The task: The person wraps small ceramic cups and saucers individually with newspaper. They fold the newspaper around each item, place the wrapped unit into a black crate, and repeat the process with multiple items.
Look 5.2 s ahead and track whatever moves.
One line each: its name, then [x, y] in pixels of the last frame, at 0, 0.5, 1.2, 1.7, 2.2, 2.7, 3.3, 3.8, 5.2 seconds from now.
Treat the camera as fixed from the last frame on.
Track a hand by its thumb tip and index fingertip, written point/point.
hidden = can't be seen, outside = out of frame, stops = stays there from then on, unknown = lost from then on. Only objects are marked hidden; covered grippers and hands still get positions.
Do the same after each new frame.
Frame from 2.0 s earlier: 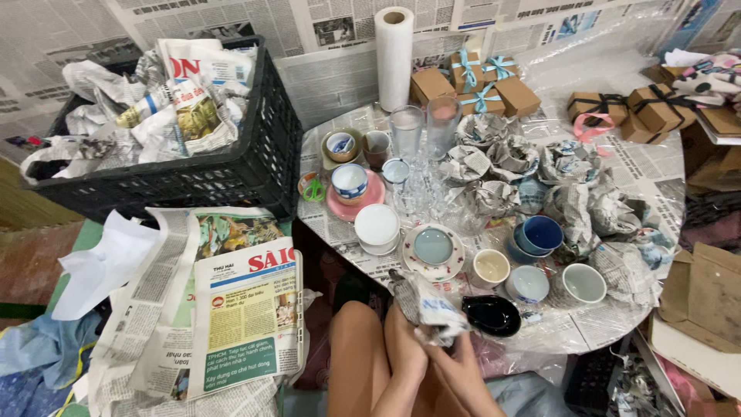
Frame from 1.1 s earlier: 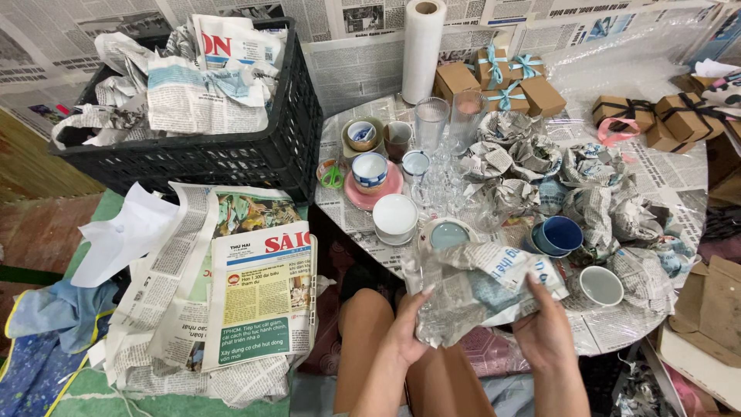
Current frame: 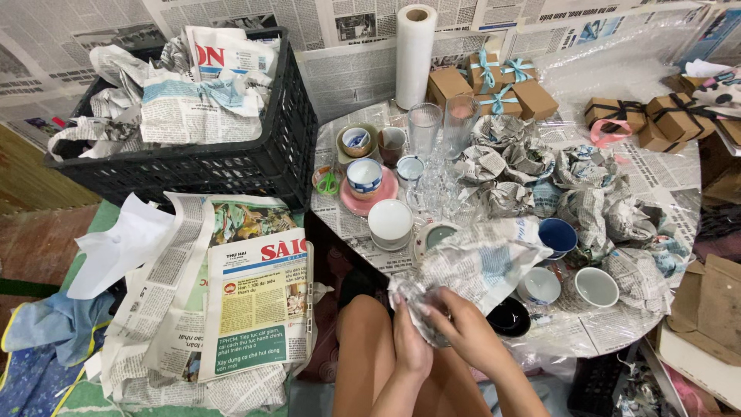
newspaper sheet with blue headline: [469, 272] [369, 236] [352, 253] [357, 272] [355, 271] [364, 271] [395, 314] [480, 292] [473, 307]
small clear glass: [431, 310] [509, 221] [503, 227] stops
left hand: [395, 301]/[416, 285] [349, 293]/[356, 276] [364, 299]/[371, 291] [374, 293]/[372, 282] [381, 297]/[369, 282] [374, 291]/[368, 281] [406, 274]/[395, 257] [438, 290]/[418, 265] [401, 265]/[419, 267]
right hand: [428, 312]/[434, 305] [514, 209]/[532, 210] [506, 221]/[522, 203] [504, 173]/[521, 174] [479, 176]/[495, 167] [475, 200]/[478, 181] [506, 260]/[494, 214] [490, 285]/[509, 274] [539, 287]/[519, 283]

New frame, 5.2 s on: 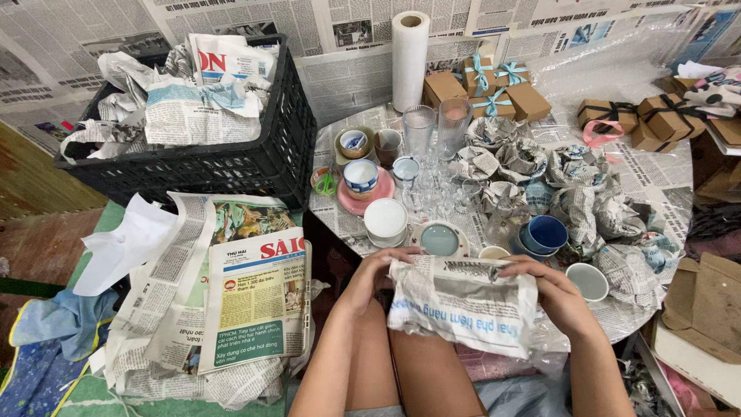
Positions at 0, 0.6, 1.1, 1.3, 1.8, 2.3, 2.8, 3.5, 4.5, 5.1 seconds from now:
newspaper sheet with blue headline: [463, 301] [455, 290] [465, 259] [459, 276] [462, 301] [449, 290] [429, 290] [281, 167] [230, 121] [219, 117]
left hand: [393, 261]/[410, 263] [409, 276]/[402, 254] [436, 273]/[436, 262] [435, 281]/[437, 273] [413, 271]/[432, 266] [427, 280]/[419, 253] [392, 265]/[391, 265] [251, 188]/[222, 168] [238, 130]/[225, 142] [276, 154]/[271, 141]
right hand: [528, 281]/[509, 278] [503, 291]/[500, 276] [478, 289]/[480, 276] [480, 289]/[476, 282] [497, 290]/[483, 290] [467, 299]/[475, 265] [453, 296]/[448, 285] [329, 177]/[330, 167] [248, 139]/[254, 137] [344, 188]/[339, 170]

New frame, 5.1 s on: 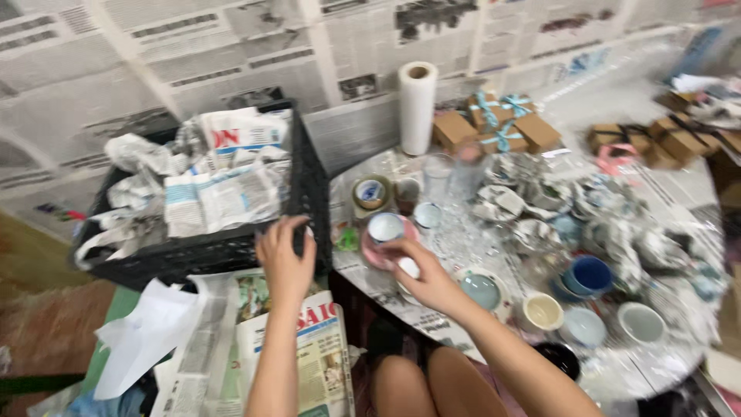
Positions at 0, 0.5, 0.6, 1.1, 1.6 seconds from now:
newspaper-wrapped bundle: [614, 246] [614, 246] [614, 246] [610, 237] [648, 253]
left hand: [311, 234]/[304, 221] [564, 307]/[563, 282] [596, 312]/[596, 292] [622, 325]/[620, 309] [590, 333]/[589, 318]
right hand: [391, 267]/[383, 248] [669, 295]/[670, 283] [680, 291]/[689, 279] [606, 260]/[635, 260] [649, 276]/[649, 269]

